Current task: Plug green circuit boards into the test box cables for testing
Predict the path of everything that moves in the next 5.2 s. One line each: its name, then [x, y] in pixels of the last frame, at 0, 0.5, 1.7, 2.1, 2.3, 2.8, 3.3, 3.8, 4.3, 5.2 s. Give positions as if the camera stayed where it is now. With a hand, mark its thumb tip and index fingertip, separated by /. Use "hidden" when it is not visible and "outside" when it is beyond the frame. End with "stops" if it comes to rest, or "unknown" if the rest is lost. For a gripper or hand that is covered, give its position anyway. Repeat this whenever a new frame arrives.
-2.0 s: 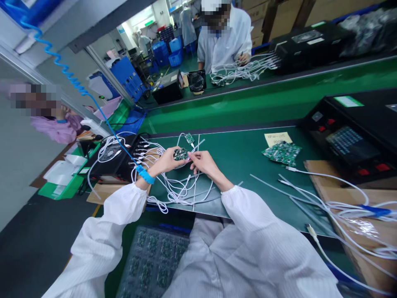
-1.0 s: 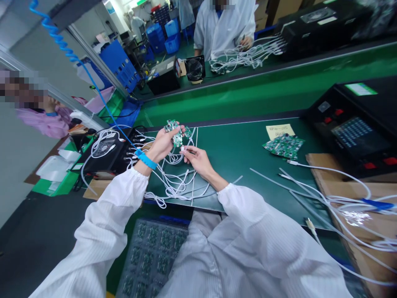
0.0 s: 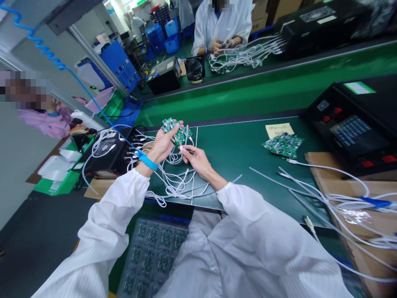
stack of green circuit boards: [169, 126] [169, 128] [175, 136] [173, 135] [173, 135] [180, 140] [182, 141] [183, 142] [181, 139] [183, 128]
green circuit board: [179, 137] [181, 137] [186, 142] [186, 141] [185, 141] [187, 138] [188, 139] [188, 138] [187, 137] [192, 138]
left hand: [181, 123]/[177, 122] [183, 125]/[180, 125] [187, 141]/[180, 135] [188, 138]/[179, 138] [185, 137]/[180, 137] [188, 141]/[188, 135] [189, 141]/[189, 137] [189, 142]/[190, 140] [189, 140]/[190, 138] [194, 134]/[190, 130]
right hand: [180, 149]/[179, 148] [182, 147]/[181, 147] [181, 150]/[183, 152] [196, 136]/[191, 139] [194, 138]/[191, 139] [193, 141]/[189, 136] [195, 140]/[192, 138] [194, 139]/[191, 138] [194, 138]/[191, 137] [186, 146]/[187, 152]

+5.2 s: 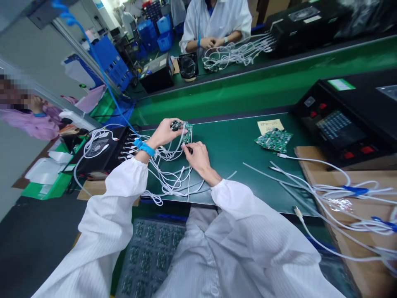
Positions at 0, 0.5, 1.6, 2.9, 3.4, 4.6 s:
stack of green circuit boards: [177, 126] [185, 130] [181, 157] [179, 156] [180, 157] [164, 131]
green circuit board: [186, 136] [196, 142] stops
white test cable: hidden [193, 155] [193, 155] [191, 158] [189, 154] [180, 147]
left hand: [189, 132]/[185, 128] [189, 136]/[190, 133] [184, 162]/[182, 162] [189, 165]/[183, 163] [190, 166]/[186, 163] [173, 127]/[170, 129]
right hand: [181, 145]/[182, 150] [205, 156]/[206, 158] [189, 169]/[193, 168] [188, 157]/[191, 156] [188, 152]/[189, 156] [181, 151]/[180, 155]

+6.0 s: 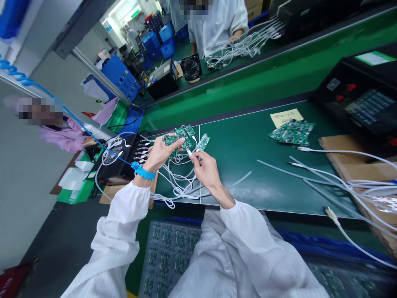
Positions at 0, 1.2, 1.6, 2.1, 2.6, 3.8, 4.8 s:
stack of green circuit boards: [171, 140] [175, 145] [179, 152] [180, 155] [181, 156] [181, 154] [177, 146]
green circuit board: [184, 140] [190, 140] [191, 143] [192, 144] [192, 145] [192, 143] [195, 144]
left hand: [188, 141]/[179, 139] [191, 141]/[185, 144] [191, 148]/[191, 143] [191, 149]/[193, 144] [190, 150]/[194, 145] [190, 148]/[191, 144] [189, 143]/[188, 141]
right hand: [191, 155]/[189, 160] [196, 152]/[197, 152] [193, 151]/[188, 147] [193, 151]/[190, 150] [192, 149]/[190, 150] [192, 149]/[191, 149] [200, 155]/[201, 149]

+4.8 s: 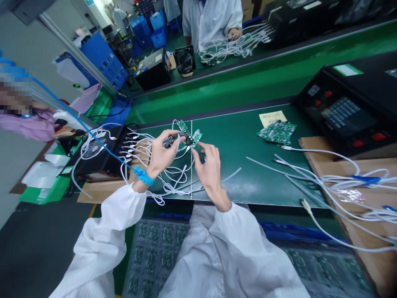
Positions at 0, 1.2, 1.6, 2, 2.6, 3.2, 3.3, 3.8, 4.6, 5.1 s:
stack of green circuit boards: [169, 141] [173, 135] [166, 137] [175, 160] [178, 165] [190, 175] [190, 173] [200, 178] [188, 150] [190, 139]
green circuit board: hidden hidden hidden hidden hidden hidden hidden hidden [185, 164] [195, 152]
white test cable: hidden hidden hidden [206, 161] [207, 161] [207, 160] [207, 160] [207, 160] [214, 159] [212, 159]
gray ribbon cable: [234, 173] [234, 173] [234, 173] [234, 173] [234, 173] [234, 173] [236, 174] [228, 165] [228, 150] [216, 149]
left hand: [183, 138]/[181, 136] [183, 137]/[183, 130] [178, 138]/[176, 132] [185, 165]/[179, 166] [184, 176]/[183, 168] [190, 185]/[193, 180] [188, 179]/[196, 177] [206, 187]/[206, 177] [200, 153]/[198, 146] [201, 140]/[199, 132]
right hand: [193, 150]/[194, 145] [198, 149]/[196, 150] [205, 149]/[203, 150] [207, 169]/[208, 170] [209, 174]/[205, 172] [218, 185]/[221, 194] [214, 186]/[216, 196] [215, 185]/[213, 174] [210, 167]/[212, 169] [208, 169]/[210, 169]

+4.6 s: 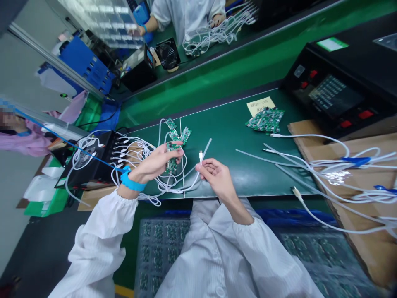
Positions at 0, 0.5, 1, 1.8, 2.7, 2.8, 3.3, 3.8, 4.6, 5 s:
stack of green circuit boards: [174, 150] [173, 138] [174, 138] [172, 139] [175, 142] [176, 142] [177, 143] [176, 143] [176, 149] [183, 158]
green circuit board: [172, 164] [180, 151] [191, 145] [191, 144] [194, 148] [194, 148] [195, 148] [195, 149] [198, 145] [201, 145]
white test cable: [201, 156] [199, 156] [197, 160] [196, 161] [197, 163] [198, 163] [198, 164] [198, 164] [200, 162] [202, 164]
gray ribbon cable: [207, 147] [195, 147] [191, 152] [189, 155] [192, 157] [191, 157] [193, 159] [192, 160] [196, 155] [197, 162]
left hand: [185, 152]/[184, 144] [184, 138]/[182, 131] [188, 134]/[183, 127] [188, 135]/[183, 128] [194, 140]/[189, 133] [195, 141]/[189, 134] [195, 142]/[189, 135] [194, 143]/[187, 135] [196, 144]/[192, 146] [202, 157]/[198, 157]
right hand: [195, 165]/[200, 166] [193, 167]/[198, 166] [196, 166]/[195, 170] [195, 168]/[195, 173] [195, 166]/[193, 171] [196, 166]/[194, 171] [197, 166]/[195, 172] [197, 166]/[195, 171] [198, 165]/[197, 157] [202, 158]/[201, 157]

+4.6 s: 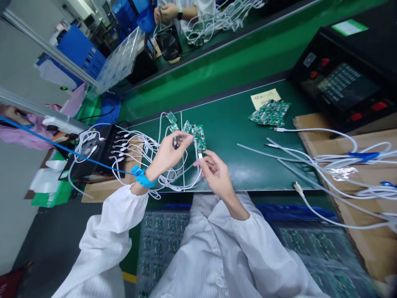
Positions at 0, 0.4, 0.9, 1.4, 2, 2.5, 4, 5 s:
stack of green circuit boards: [177, 142] [183, 151] [182, 142] [182, 143] [182, 144] [183, 146] [186, 145] [192, 143]
green circuit board: [199, 138] [202, 138] [207, 140] [206, 141] stops
white test cable: [200, 156] [203, 158] [206, 160] [207, 162] [207, 164] [207, 166] hidden hidden
gray ribbon cable: [196, 148] [198, 154] [187, 142] [192, 141] [192, 140] [194, 140] hidden hidden
left hand: [196, 137]/[193, 140] [203, 151]/[198, 151] [193, 135]/[195, 141] [196, 138]/[197, 139] [195, 138]/[198, 136] [195, 139]/[198, 138] [197, 139]/[200, 138] [202, 138]/[205, 137]
right hand: [198, 159]/[198, 151] [203, 151]/[202, 151] [203, 148]/[205, 135] [204, 150]/[203, 137] stops

